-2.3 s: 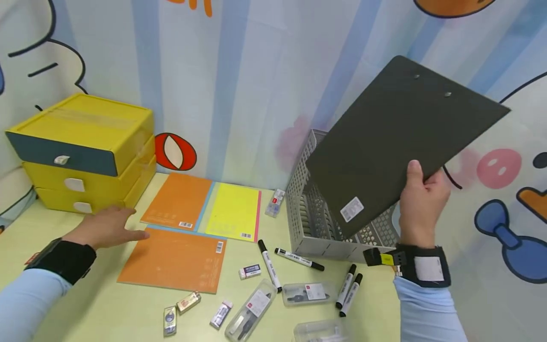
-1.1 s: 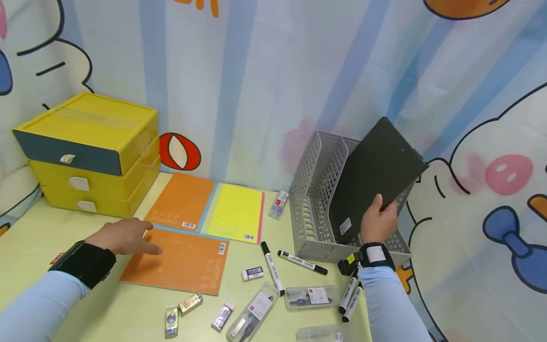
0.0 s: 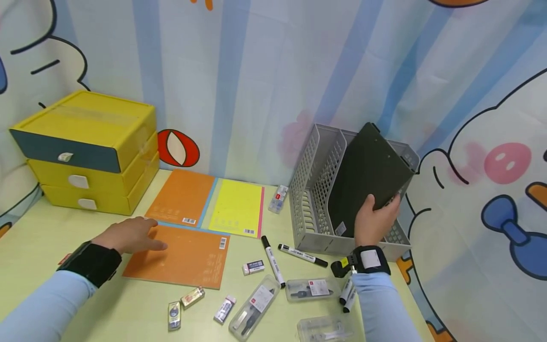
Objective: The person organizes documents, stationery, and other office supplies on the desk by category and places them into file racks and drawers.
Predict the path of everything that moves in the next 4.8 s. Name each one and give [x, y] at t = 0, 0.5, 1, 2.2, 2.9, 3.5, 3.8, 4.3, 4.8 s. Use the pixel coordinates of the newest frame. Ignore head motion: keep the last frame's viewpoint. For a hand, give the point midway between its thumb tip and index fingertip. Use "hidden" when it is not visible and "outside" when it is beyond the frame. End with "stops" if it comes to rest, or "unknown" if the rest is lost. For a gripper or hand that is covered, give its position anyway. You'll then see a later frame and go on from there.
orange notebook with blue spine: [178, 256] [178, 256] [178, 256] [179, 247] [202, 226] [224, 222] [251, 203] [317, 168] [352, 168]
left hand: [168, 232] [167, 232] [159, 237] [158, 216] [211, 188] [193, 187] [183, 194] [173, 208] [173, 212]
right hand: [375, 192] [341, 181] [239, 224] [228, 239] [227, 203] [242, 208] [267, 192] [327, 171] [355, 173]

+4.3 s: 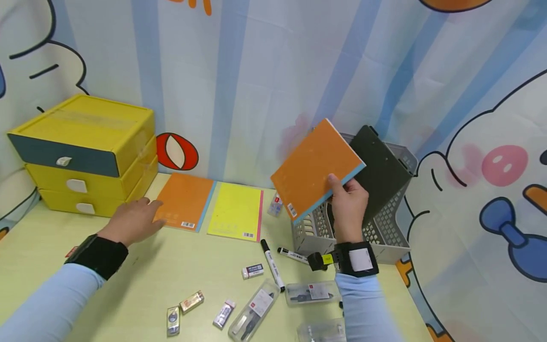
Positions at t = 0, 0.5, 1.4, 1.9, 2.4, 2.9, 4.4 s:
orange notebook with blue spine: [316, 171] [351, 171] [325, 187] stops
left hand: [171, 212] [171, 216] [174, 221] [179, 223] [179, 223] [182, 222] [184, 219]
right hand: [326, 174] [354, 176] [325, 193] [323, 200] [323, 198] [326, 196] [263, 202]

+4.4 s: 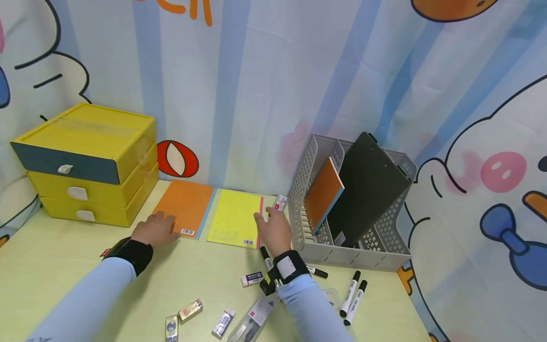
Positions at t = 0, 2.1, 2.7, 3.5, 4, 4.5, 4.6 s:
orange notebook with blue spine: [184, 208] [191, 209] [213, 205] [248, 199] [322, 196] [332, 186] [328, 186]
left hand: [183, 226] [166, 216] [189, 203] [199, 209] [181, 213] stops
right hand: [262, 208] [211, 219] [236, 203] [270, 194] [340, 193] [340, 188] [334, 189]

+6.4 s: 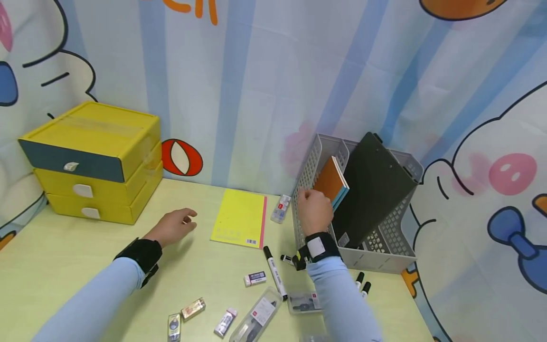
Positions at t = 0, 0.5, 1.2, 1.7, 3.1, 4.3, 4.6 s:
yellow notebook with pink spine: [239, 218] [239, 218] [238, 216] [230, 202] [318, 199] [328, 186] [321, 189]
left hand: [202, 217] [217, 226] [219, 226] [210, 214] [203, 215] [198, 219] [198, 220]
right hand: [298, 195] [263, 226] [255, 221] [243, 208] [340, 183] [332, 184] [323, 196]

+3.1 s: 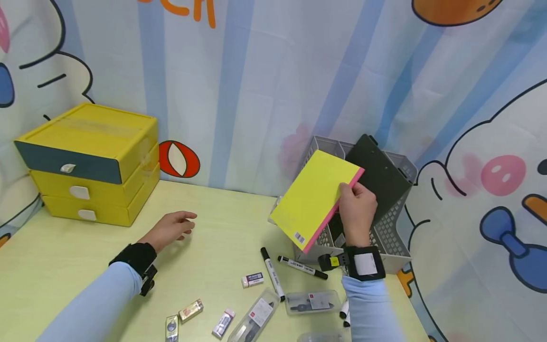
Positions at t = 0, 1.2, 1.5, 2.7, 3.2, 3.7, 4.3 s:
yellow notebook with pink spine: [315, 199] [325, 187] [318, 191] [322, 193] stops
left hand: [201, 216] [195, 220] [196, 222] [198, 225] [200, 223] [190, 214] [159, 209]
right hand: [336, 184] [329, 185] [320, 198] [325, 206] [326, 206] [312, 208] [278, 237]

